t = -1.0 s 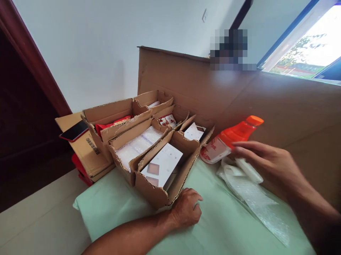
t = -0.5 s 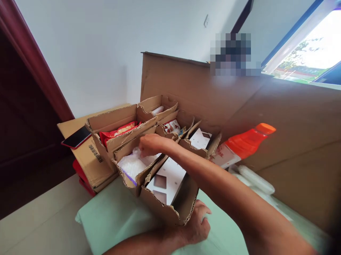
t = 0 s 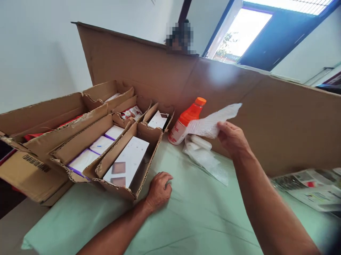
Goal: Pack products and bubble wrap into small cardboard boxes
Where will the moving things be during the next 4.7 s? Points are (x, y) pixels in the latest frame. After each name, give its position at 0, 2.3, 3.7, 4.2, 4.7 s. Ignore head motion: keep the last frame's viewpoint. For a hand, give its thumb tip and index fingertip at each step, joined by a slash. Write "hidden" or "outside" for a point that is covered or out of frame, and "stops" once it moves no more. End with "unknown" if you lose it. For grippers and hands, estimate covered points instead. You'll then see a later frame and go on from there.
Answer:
long bubble wrap strip: (212, 122) hidden (195, 149) stops
folded bubble wrap sheet: (112, 97) (112, 97) (112, 97) (154, 103) (222, 114)
right hand: (214, 121)/(214, 126) (127, 114)/(129, 114) (137, 95)/(136, 95) (107, 95)/(105, 95) (225, 131)/(230, 122)

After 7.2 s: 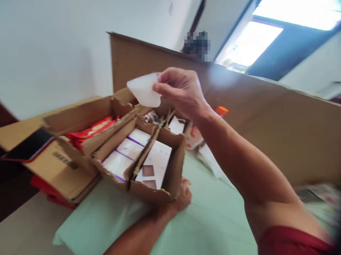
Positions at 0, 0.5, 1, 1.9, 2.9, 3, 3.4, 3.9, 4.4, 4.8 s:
small cardboard box holding a white product: (159, 169) (159, 169) (159, 169) (159, 169) (159, 169) (163, 172) (191, 198) (223, 251) (222, 239) (234, 199)
small bubble wrap piece: (145, 90) (236, 150) (212, 147) hidden (222, 161) (222, 161) (222, 161) (222, 161) (222, 161) hidden
right hand: (153, 90)/(157, 92) (240, 148)/(239, 148) (217, 148)/(215, 147) (197, 133)/(192, 132) (233, 241)/(224, 230) (234, 242)/(226, 231) (248, 245)/(238, 235) outside outside (259, 245)/(255, 219)

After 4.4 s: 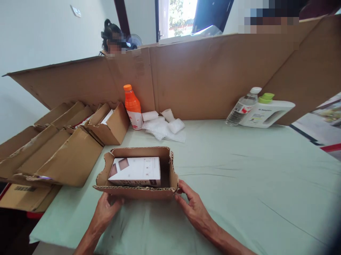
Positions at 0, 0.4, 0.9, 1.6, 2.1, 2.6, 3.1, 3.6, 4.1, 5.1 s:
small cardboard box holding a white product: (137, 174) (149, 145) (150, 137) (151, 138) (151, 138) (151, 138) (153, 138) (148, 134) stops
folded bubble wrap sheet: (176, 126) (176, 126) (181, 126) (190, 153) (189, 162) (174, 196) (175, 198) (175, 198) (175, 199) (172, 199)
left hand: (123, 196)/(119, 186) (139, 160)/(135, 154) (142, 154)/(138, 150) (140, 154)/(138, 151) (140, 179)/(135, 166) (150, 215)/(157, 191) (138, 154)/(130, 142) (138, 164)/(131, 151) (164, 222)/(172, 211) (159, 211)/(162, 197)
right hand: (175, 193)/(168, 182) (174, 165)/(171, 150) (186, 133)/(178, 128) (197, 161)/(196, 157) (192, 184)/(189, 161) (183, 235)/(173, 216) (172, 152)/(172, 144) (179, 153)/(177, 146) (179, 180)/(173, 176) (189, 215)/(185, 201)

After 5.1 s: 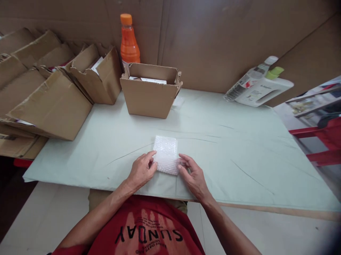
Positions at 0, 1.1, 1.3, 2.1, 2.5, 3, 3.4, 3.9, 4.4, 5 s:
small cardboard box holding a white product: (150, 91) (150, 91) (150, 91) (150, 91) (150, 91) (150, 91) (157, 99) (153, 127) (147, 128) (147, 126)
folded bubble wrap sheet: (166, 155) (166, 161) (167, 162) (163, 158) (162, 170) (169, 158) (199, 134) (188, 111) (175, 119) (172, 118)
left hand: (154, 162)/(157, 153) (159, 154)/(163, 148) (159, 159)/(162, 150) (157, 161)/(151, 144) (156, 172)/(161, 148) (147, 103)/(154, 84) (146, 100)/(155, 98) (151, 140)/(162, 137) (151, 145)/(161, 137) (115, 158)/(111, 143)
right hand: (180, 165)/(178, 156) (171, 172)/(164, 168) (173, 161)/(169, 159) (170, 160)/(171, 158) (164, 167)/(163, 158) (178, 152)/(180, 155) (213, 132)/(210, 128) (197, 102)/(198, 101) (177, 113)/(180, 115) (200, 116)/(197, 117)

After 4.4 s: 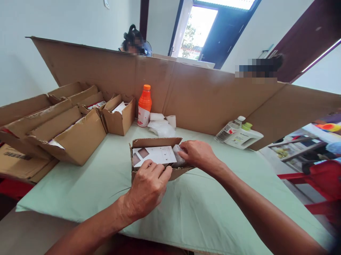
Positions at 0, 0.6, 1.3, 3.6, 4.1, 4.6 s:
small cardboard box holding a white product: (159, 160) (160, 159) (187, 163) (249, 149) stops
small cardboard box holding a white product: (119, 115) (119, 115) (119, 115) (119, 115) (124, 113) (121, 152)
left hand: (163, 175)/(171, 169) (129, 186)/(132, 170) (161, 176)/(158, 166) (171, 184)/(176, 175) (123, 114)/(122, 104) (98, 178)/(87, 162)
right hand: (180, 150)/(182, 152) (198, 155)/(196, 155) (199, 182)/(201, 183) (197, 194)/(194, 182) unknown

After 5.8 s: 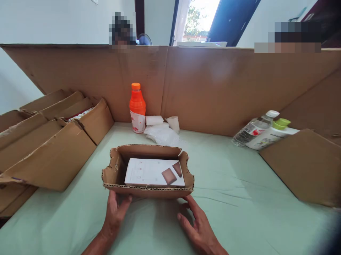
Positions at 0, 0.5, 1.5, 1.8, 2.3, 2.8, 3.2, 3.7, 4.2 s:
small cardboard box holding a white product: (148, 173) (145, 172) (142, 171) (141, 171) (153, 165) (162, 149) stops
long bubble wrap strip: (165, 137) (165, 137) (165, 137) (165, 137) (165, 137) (165, 137) (165, 137) (184, 189) (166, 235)
left hand: (129, 191)/(122, 178) (128, 191)/(120, 180) (128, 190)/(118, 175) (128, 190)/(118, 176) (133, 183)/(125, 169) (145, 170)/(135, 154) (141, 207)/(137, 187) (147, 232)/(147, 199) outside
right hand: (181, 212)/(178, 191) (180, 145)/(174, 143) (221, 183)/(215, 180) (212, 193)/(211, 184) (171, 188)/(174, 173) (189, 170)/(190, 160) (184, 245)/(178, 231) (177, 222)/(175, 221) outside

